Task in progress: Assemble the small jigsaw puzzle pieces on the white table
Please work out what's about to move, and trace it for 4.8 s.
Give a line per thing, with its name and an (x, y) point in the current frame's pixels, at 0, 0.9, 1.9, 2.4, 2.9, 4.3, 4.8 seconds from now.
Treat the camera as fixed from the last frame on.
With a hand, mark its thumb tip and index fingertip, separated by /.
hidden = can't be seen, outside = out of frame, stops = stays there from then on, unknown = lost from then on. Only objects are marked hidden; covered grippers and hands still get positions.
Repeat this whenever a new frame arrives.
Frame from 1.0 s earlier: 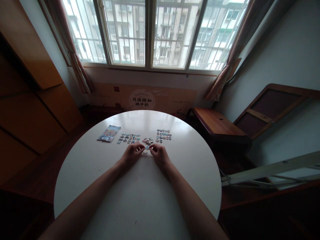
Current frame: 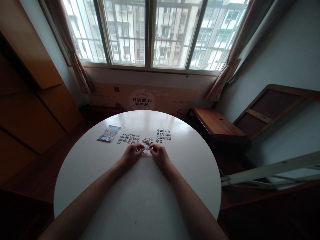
small light-blue jigsaw piece: (147, 147) (161, 142) stops
small pale patterned jigsaw piece: (146, 153) (146, 153) (146, 153) (146, 153) (146, 153) (147, 148) (148, 147)
right hand: (150, 149)/(148, 149) (161, 143)/(160, 144) (165, 144)/(162, 143) (165, 144)/(162, 142) (155, 146)/(151, 145) (148, 148)/(148, 149) (150, 147)/(150, 148)

